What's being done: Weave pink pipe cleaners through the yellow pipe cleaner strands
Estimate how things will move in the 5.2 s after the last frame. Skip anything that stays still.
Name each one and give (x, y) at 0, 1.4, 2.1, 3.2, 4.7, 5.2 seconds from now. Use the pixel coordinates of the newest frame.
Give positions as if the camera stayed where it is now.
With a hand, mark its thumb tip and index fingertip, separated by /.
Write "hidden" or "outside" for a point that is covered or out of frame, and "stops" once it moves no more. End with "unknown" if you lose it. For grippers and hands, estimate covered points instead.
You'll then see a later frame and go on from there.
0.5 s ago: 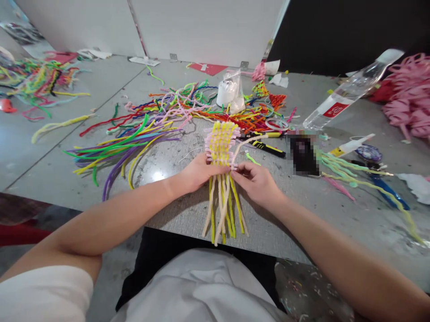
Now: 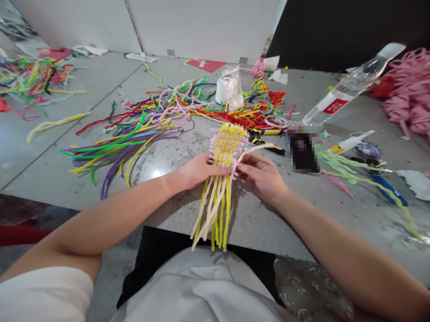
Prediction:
yellow and pink pipe cleaner weave: (222, 174) (220, 181) (220, 201) (218, 199) stops
left hand: (235, 175)/(234, 169) (234, 175)/(231, 170) (234, 173)/(230, 170) (236, 166)/(232, 161) (227, 156)/(230, 160) (227, 155)/(228, 161)

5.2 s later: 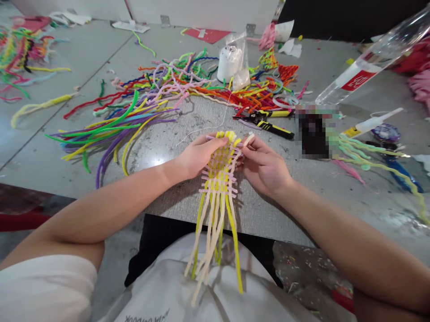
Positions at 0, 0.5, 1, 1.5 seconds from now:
left hand: (230, 139)/(232, 146) (237, 145)/(230, 151) (239, 148)/(236, 150) (237, 149)/(236, 151)
right hand: (238, 146)/(245, 151) (235, 146)/(241, 153) (244, 141)/(241, 151) (239, 143)/(238, 144)

